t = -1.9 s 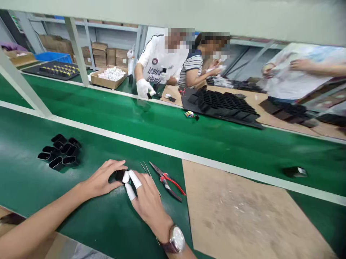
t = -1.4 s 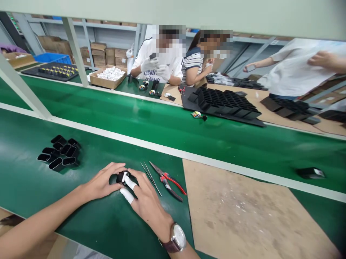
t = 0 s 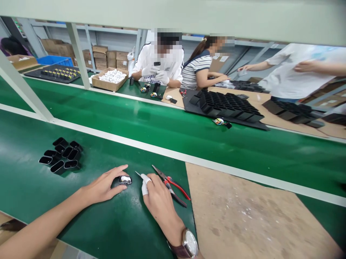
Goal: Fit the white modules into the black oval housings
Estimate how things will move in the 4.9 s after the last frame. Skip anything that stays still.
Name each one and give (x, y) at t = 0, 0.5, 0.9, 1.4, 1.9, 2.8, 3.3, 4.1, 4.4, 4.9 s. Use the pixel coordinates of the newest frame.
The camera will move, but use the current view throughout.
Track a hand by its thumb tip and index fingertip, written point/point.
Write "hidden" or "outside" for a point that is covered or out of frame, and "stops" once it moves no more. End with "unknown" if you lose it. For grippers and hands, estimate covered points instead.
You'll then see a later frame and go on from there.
black oval housing: (124, 181) (125, 185) (126, 185) (126, 187) (126, 186) (130, 195) (142, 209) (146, 188) (153, 186) (159, 172)
white module: (125, 178) (127, 182) (128, 182) (128, 184) (127, 184) (136, 194) (146, 208) hidden hidden (159, 167)
metal tweezers: (142, 177) (137, 182) (137, 182) (137, 185) (143, 180) (146, 182) (146, 182) (143, 178) (147, 176) (146, 175)
left hand: (123, 186)/(128, 165) (124, 188)/(129, 168) (125, 188)/(130, 168) (125, 190)/(131, 169) (123, 187)/(129, 166) (123, 189)/(128, 176) (123, 190)/(127, 189) (119, 165)/(116, 162) (120, 165)/(115, 159) (130, 159)/(123, 151)
right hand: (150, 184)/(142, 177) (144, 189)/(135, 184) (144, 190)/(135, 188) (142, 192)/(136, 196) (152, 186)/(144, 182) (132, 192)/(129, 182) (132, 191)/(132, 180) (145, 182)/(142, 176) (147, 183)/(144, 180) (146, 182)/(144, 180)

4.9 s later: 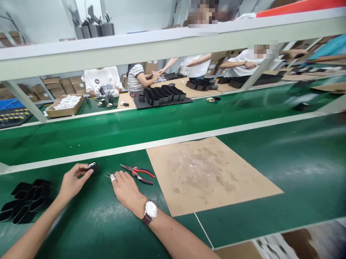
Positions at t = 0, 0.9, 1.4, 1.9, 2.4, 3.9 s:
black oval housing: (94, 168) (80, 145) stops
white module: (92, 165) (79, 142) stops
metal tweezers: (112, 177) (109, 177) (103, 179) (104, 181) (104, 184) (106, 185)
left hand: (93, 170)/(88, 167) (103, 172)/(105, 175) (91, 171)/(93, 178) (97, 177)/(98, 181) (95, 184)/(98, 181) (95, 184)/(97, 185)
right hand: (117, 183)/(114, 182) (116, 183)/(112, 183) (112, 185)/(105, 182) (112, 186)/(105, 186) (111, 187)/(102, 182) (111, 187)/(103, 189)

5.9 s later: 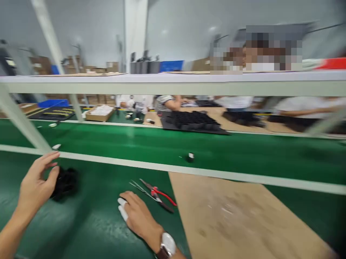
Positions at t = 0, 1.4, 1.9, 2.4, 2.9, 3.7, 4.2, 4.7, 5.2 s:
white module: (56, 147) (56, 147) (82, 149) (102, 150) (119, 196) (114, 182) (109, 174) (104, 176) (105, 178)
left hand: (57, 165)/(58, 154) (108, 180)/(106, 169) (84, 151)/(81, 147) (106, 155)/(107, 147) (120, 211)/(124, 180) (112, 199)/(116, 181) (109, 198)/(113, 177) (112, 201)/(115, 180) (112, 201)/(115, 179)

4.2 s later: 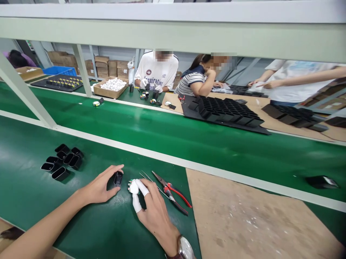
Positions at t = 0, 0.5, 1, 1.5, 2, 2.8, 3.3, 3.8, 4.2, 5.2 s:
metal tweezers: (155, 186) (155, 186) (155, 186) (155, 186) (155, 186) (155, 186) (155, 186) (155, 186) (145, 182) (139, 187)
black oval housing: (117, 179) (121, 185) (122, 187) (123, 186) (123, 186) (123, 188) (125, 191) (120, 191) (127, 189) (127, 189)
left hand: (118, 187)/(124, 165) (121, 190)/(127, 170) (121, 190)/(127, 170) (122, 191)/(128, 169) (122, 190)/(128, 169) (125, 195)/(129, 172) (123, 196)/(129, 174) (122, 194)/(129, 173) (124, 193)/(128, 171) (125, 194)/(128, 173)
right hand: (139, 192)/(135, 180) (136, 195)/(135, 182) (136, 196)/(133, 181) (136, 195)/(134, 179) (137, 195)/(136, 179) (134, 198)/(131, 196) (133, 197)/(128, 189) (135, 196)/(129, 188) (153, 192)/(144, 183) (145, 195)/(137, 191)

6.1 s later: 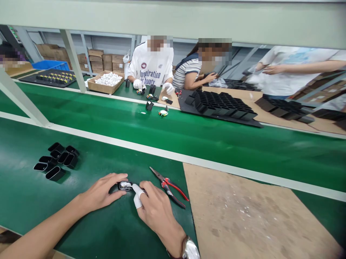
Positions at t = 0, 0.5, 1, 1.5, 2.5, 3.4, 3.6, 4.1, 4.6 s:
metal tweezers: (135, 187) (144, 181) (145, 182) (145, 182) (145, 182) (144, 181) (142, 181) (137, 183) (137, 183)
black oval housing: (124, 187) (123, 186) (118, 189) (118, 190) (121, 190) (122, 186) stops
right hand: (143, 194)/(139, 200) (151, 187)/(143, 181) (131, 195)/(122, 186) (131, 195)/(124, 183) (132, 196)/(126, 182) (144, 184)/(141, 176) (149, 186)/(141, 180) (146, 191)/(138, 191) (146, 192)/(139, 195)

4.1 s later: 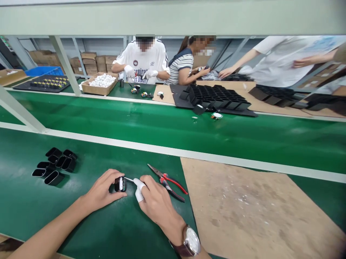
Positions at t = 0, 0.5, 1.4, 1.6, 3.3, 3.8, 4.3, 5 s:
left hand: (125, 192)/(125, 175) (125, 193)/(126, 176) (125, 194)/(126, 176) (125, 193)/(125, 176) (124, 201)/(125, 173) (123, 198)/(125, 174) (120, 189)/(123, 173) (119, 192)/(121, 181)
right hand: (144, 188)/(136, 188) (144, 189)/(138, 192) (143, 191)/(139, 199) (142, 193)/(139, 200) unknown

